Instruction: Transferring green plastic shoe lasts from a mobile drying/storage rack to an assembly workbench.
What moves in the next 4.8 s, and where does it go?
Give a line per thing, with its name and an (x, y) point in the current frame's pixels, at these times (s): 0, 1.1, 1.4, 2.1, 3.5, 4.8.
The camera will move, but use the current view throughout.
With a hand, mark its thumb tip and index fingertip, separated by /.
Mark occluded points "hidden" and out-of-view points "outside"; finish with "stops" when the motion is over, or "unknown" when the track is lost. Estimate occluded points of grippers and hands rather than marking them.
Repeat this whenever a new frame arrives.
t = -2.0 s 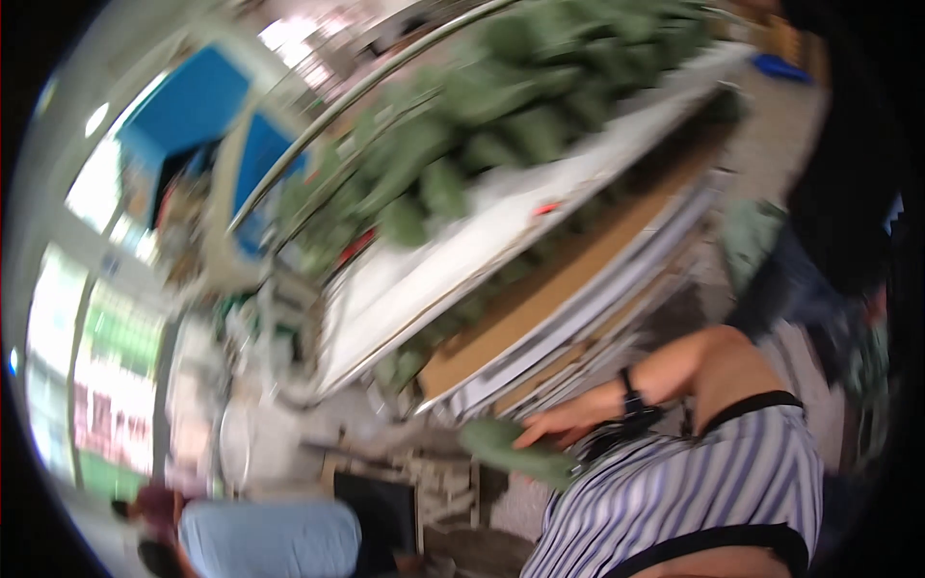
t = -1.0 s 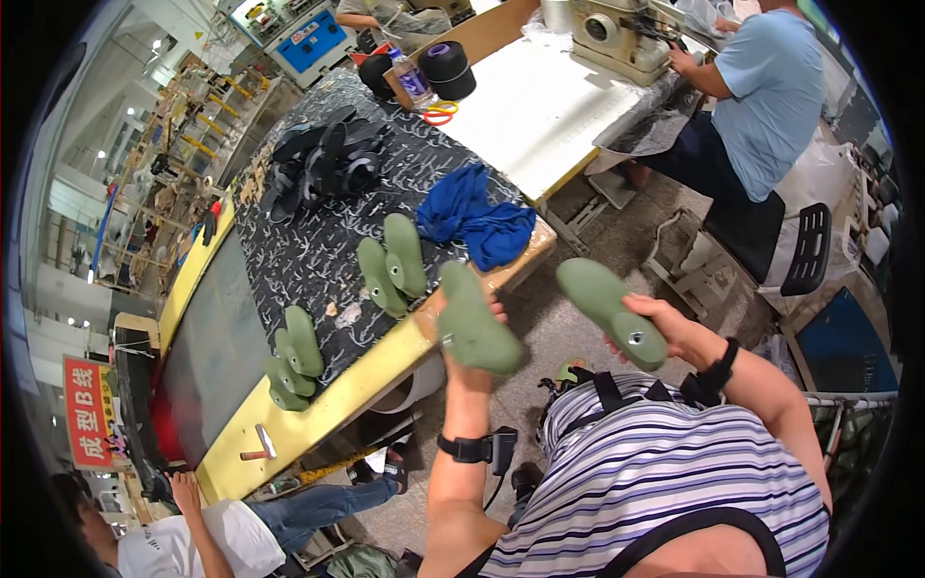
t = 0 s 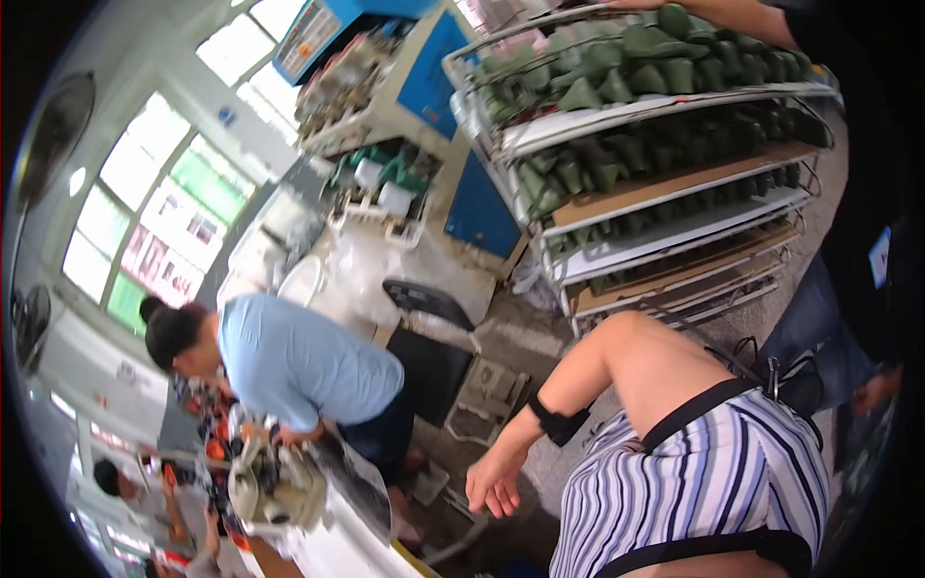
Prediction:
green plastic shoe last: hidden (557, 83) (560, 307) (623, 267) (672, 268) (616, 347)
green plastic shoe last: hidden hidden hidden (662, 37) (678, 14) (516, 497)
left hand: outside (525, 401)/(518, 395) (574, 369)/(532, 337) (608, 167)/(604, 142) (656, 58)/(673, 46) (506, 506)/(503, 491)
right hand: (474, 512)/(484, 514) (577, 37)/(572, 42) (570, 215)/(557, 216) (639, 230)/(620, 247) (692, 232)/(674, 248) (616, 323)/(606, 348)

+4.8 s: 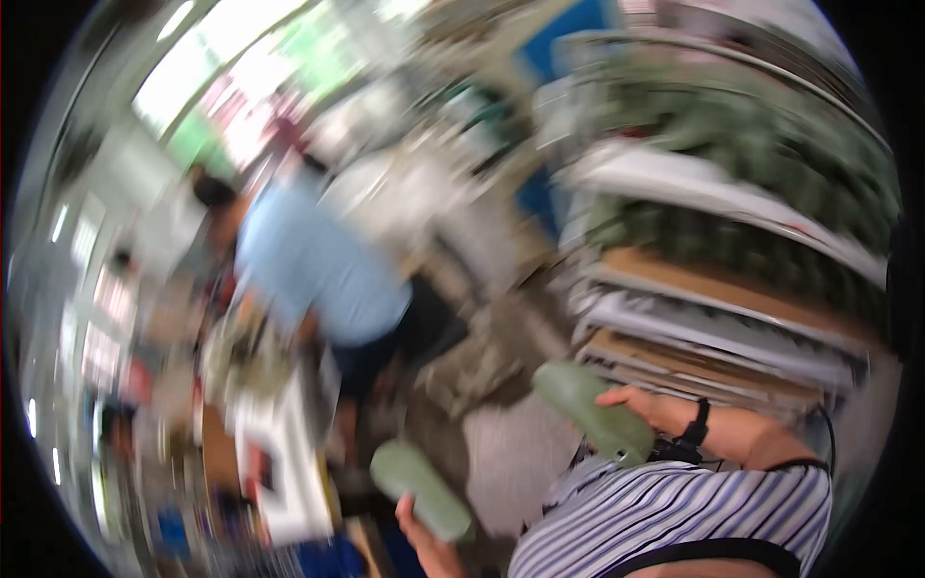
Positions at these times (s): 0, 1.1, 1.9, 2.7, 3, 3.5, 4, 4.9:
green plastic shoe last: (593, 412) outside hidden outside stops
green plastic shoe last: (421, 491) outside outside outside outside stops
left hand: (401, 498)/(412, 481) outside outside outside outside outside outside outside
right hand: (597, 402)/(575, 416) outside outside outside outside outside outside outside

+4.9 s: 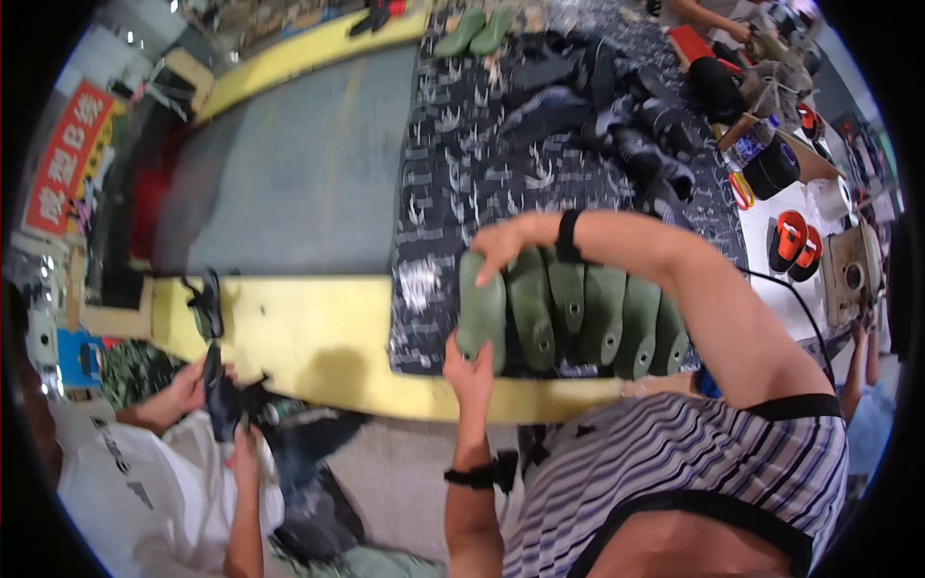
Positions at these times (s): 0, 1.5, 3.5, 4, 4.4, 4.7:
green plastic shoe last: (530, 308) (372, 330) (344, 324) stops
green plastic shoe last: (568, 293) (548, 293) (556, 43) stops
green plastic shoe last: (669, 332) (669, 332) (669, 332) (683, 323) (640, 319) (642, 320)
green plastic shoe last: (481, 308) (523, 35) stops
green plastic shoe last: (604, 314) (604, 314) (571, 298) (575, 294) (574, 310) (568, 310)
green plastic shoe last: (637, 327) (637, 327) (632, 325) (638, 322) (608, 312) (606, 319)
left hand: (489, 344)/(465, 328) (382, 365)/(364, 341) (566, 235)/(577, 226) (551, 346)/(552, 316) (615, 355)/(593, 335) (608, 353)/(582, 341)
right hand: (481, 287)/(483, 274) (542, 248)/(545, 253) (628, 286)/(631, 286) (688, 288)/(691, 298) (649, 313)/(644, 329) (648, 290)/(653, 282)

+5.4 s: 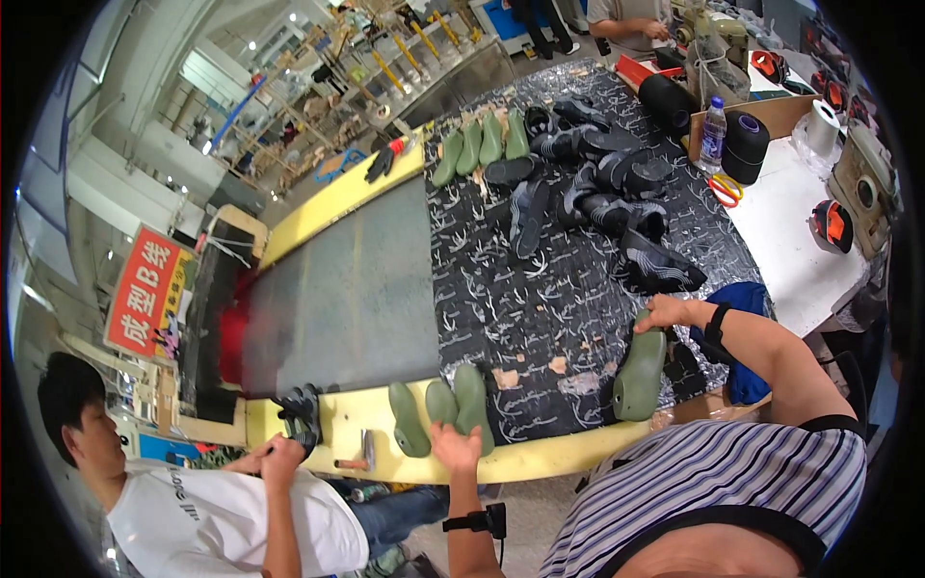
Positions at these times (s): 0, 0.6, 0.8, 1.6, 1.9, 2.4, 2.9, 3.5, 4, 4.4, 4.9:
green plastic shoe last: (640, 371) (616, 224) (585, 153) (551, 130) (544, 119) (544, 119) (544, 119) hidden hidden hidden hidden
green plastic shoe last: (442, 410) (430, 429) (430, 429) (430, 429) (430, 429) (430, 429) hidden hidden hidden hidden hidden
left hand: (477, 428)/(455, 426) (578, 357)/(563, 345) (582, 358)/(568, 346) (577, 371)/(563, 358) (582, 369)/(568, 355) (572, 366)/(559, 353) (554, 349)/(545, 338) (717, 495)/(729, 482) outside (774, 568)/(779, 561) unknown
right hand: (637, 331)/(645, 322) (659, 210)/(655, 210) (616, 158)/(610, 163) (559, 136)/(563, 139) (535, 139)/(532, 145) (610, 230)/(598, 242) (673, 431)/(664, 438) (707, 555)/(702, 545) unknown

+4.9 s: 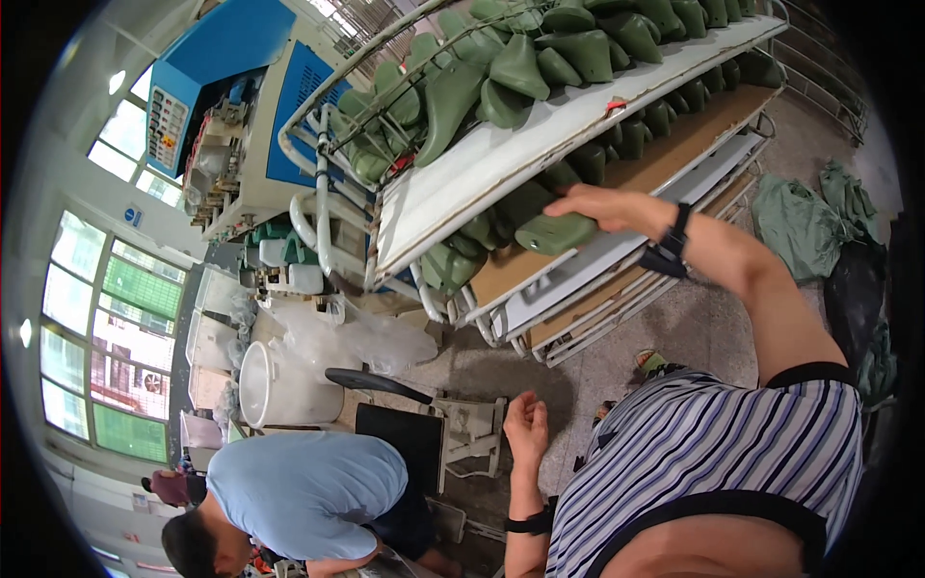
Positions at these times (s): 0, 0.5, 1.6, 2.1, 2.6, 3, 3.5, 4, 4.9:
green plastic shoe last: (555, 231) (638, 263) (684, 255) (695, 248) (702, 246) (686, 253) (677, 272) (644, 394) outside
green plastic shoe last: hidden hidden hidden (707, 101) (747, 77) (786, 31) (700, 201) (635, 462) outside
left hand: (538, 402)/(531, 395) (527, 254)/(521, 241) (457, 266)/(453, 253) (524, 233)/(520, 214) (542, 236)/(544, 211) (561, 255)/(532, 226) (541, 318)/(550, 318) (553, 439)/(573, 421) outside
right hand: (544, 215)/(543, 218) (665, 237)/(629, 235) (657, 263)/(639, 283) (659, 262)/(647, 286) (671, 253)/(658, 278) (662, 258)/(656, 284) (653, 277)/(650, 302) (635, 391)/(636, 407) outside

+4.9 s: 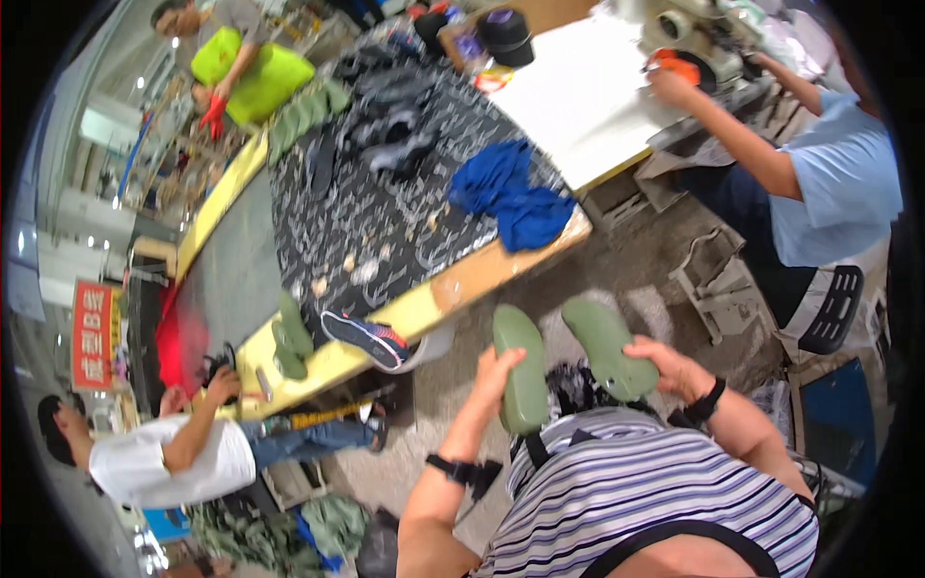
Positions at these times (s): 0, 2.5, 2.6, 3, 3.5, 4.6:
green plastic shoe last: (608, 348) hidden hidden (240, 342) (240, 342) hidden
green plastic shoe last: (520, 368) hidden hidden (215, 340) (215, 340) hidden
navy and orange shoe: hidden (490, 429) (482, 432) (466, 391) (333, 251) hidden
left hand: (520, 350)/(523, 347) (494, 429)/(491, 436) (494, 429)/(491, 436) (493, 424)/(483, 425) (363, 287)/(335, 270) (617, 437)/(635, 418)
right hand: (626, 349)/(609, 347) (530, 219)/(525, 208) (528, 221)/(523, 210) (493, 256)/(492, 253) (642, 402)/(643, 397) outside

